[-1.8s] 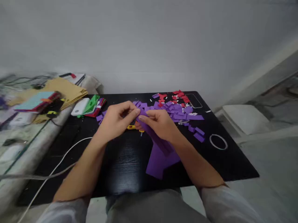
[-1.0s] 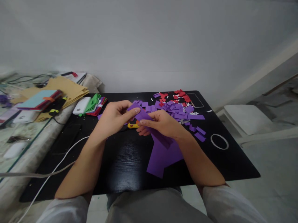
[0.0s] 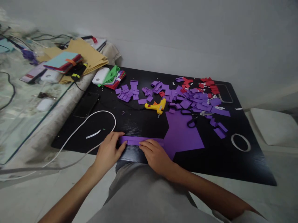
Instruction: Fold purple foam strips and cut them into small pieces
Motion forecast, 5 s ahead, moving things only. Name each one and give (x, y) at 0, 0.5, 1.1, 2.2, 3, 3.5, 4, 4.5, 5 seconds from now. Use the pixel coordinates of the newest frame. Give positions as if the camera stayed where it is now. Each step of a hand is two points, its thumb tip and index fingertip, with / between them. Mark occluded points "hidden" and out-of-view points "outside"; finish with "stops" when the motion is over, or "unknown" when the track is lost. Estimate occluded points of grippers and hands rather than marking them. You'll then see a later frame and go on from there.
left hand: (126, 140)/(125, 134) (134, 149)/(137, 146) (132, 149)/(139, 146) (134, 154)/(145, 143) (147, 158)/(148, 144) (148, 157)/(149, 143) (133, 155)/(133, 143) (123, 155)/(122, 144) (131, 155)/(137, 146)
right hand: (143, 151)/(137, 148) (144, 152)/(139, 150) (145, 152)/(142, 154) (154, 156)/(149, 147) (163, 153)/(163, 144) (153, 156)/(151, 146) (154, 155)/(151, 146) (153, 155)/(151, 147) (151, 149)/(144, 147)

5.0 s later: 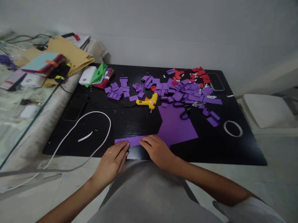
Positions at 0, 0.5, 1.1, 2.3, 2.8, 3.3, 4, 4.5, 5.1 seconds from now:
long purple foam strip: (137, 141) (135, 156) (138, 155) (147, 135) (148, 134) (161, 97) (152, 96) (149, 99) (144, 95)
left hand: (126, 153)/(131, 144) (123, 165)/(131, 160) (126, 163)/(133, 159) (139, 125)/(134, 116) (132, 116)/(131, 115) (151, 55)/(156, 55) (165, 64)/(159, 72) (164, 66)/(161, 77) (168, 70)/(162, 75)
right hand: (145, 145)/(139, 144) (139, 162)/(137, 161) (140, 160)/(139, 162) (148, 135)/(147, 130) (151, 136)/(150, 136) (157, 76)/(161, 74) (166, 68)/(168, 70) (167, 69)/(169, 73) (171, 67)/(169, 71)

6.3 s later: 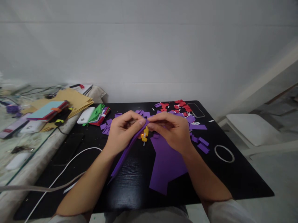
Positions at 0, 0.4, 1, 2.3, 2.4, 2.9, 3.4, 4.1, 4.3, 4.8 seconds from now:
long purple foam strip: (127, 150) (126, 150) (127, 149) (132, 145) (132, 145) (135, 144) (135, 141) (131, 143) (132, 146) (135, 141)
left hand: (146, 120)/(144, 124) (148, 122)/(144, 125) (148, 122)/(144, 125) (147, 122)/(145, 125) (147, 122)/(145, 125) (145, 120)/(144, 123) (148, 120)/(147, 121) (149, 122)/(146, 125) (151, 124)/(149, 126) (151, 124)/(148, 127)
right hand: (148, 125)/(148, 121) (148, 126)/(148, 123) (148, 125)/(149, 122) (148, 125)/(149, 127) (148, 125)/(149, 127) (148, 125)/(149, 127) (151, 120)/(152, 122) (149, 120)/(151, 120) (147, 121)/(150, 122) (150, 116)/(153, 120)

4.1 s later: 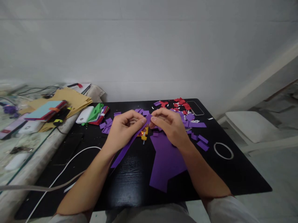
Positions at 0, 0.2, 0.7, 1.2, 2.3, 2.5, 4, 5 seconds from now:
long purple foam strip: (130, 142) (131, 145) (134, 139) (134, 139) (138, 133) (138, 132) (141, 130) (146, 123)

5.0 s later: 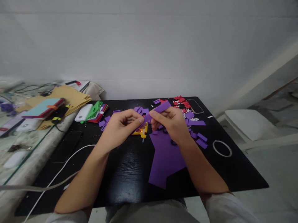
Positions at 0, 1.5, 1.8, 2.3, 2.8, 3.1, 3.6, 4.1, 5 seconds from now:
long purple foam strip: (145, 120) (150, 116) (152, 115) (154, 113) (157, 112) (160, 111) (160, 110) (162, 109) (167, 107)
right hand: (148, 113)/(151, 116) (147, 113)/(150, 118) (144, 116)/(147, 121) (145, 115)/(147, 118) (145, 115)/(146, 117) (143, 116)/(145, 119) (144, 114)/(146, 119) (147, 114)/(149, 120) (147, 113)/(150, 117)

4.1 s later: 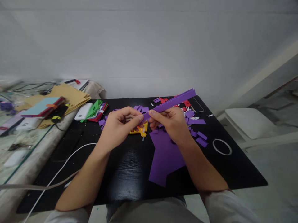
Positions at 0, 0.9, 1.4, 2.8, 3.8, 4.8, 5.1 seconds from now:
long purple foam strip: (162, 108) (167, 106) (177, 104) (175, 105) (172, 106) (156, 112) (152, 110)
left hand: (146, 116)/(144, 120) (145, 117)/(142, 118) (145, 117)/(143, 120) (143, 118)/(143, 120) (142, 117)/(140, 120) (151, 121)/(151, 114) (149, 118)/(148, 111)
right hand: (147, 112)/(149, 118) (147, 111)/(150, 115) (149, 112)/(150, 114) (145, 114)/(148, 118) (158, 106)/(159, 108) (151, 108)/(153, 110) (149, 113)/(148, 105)

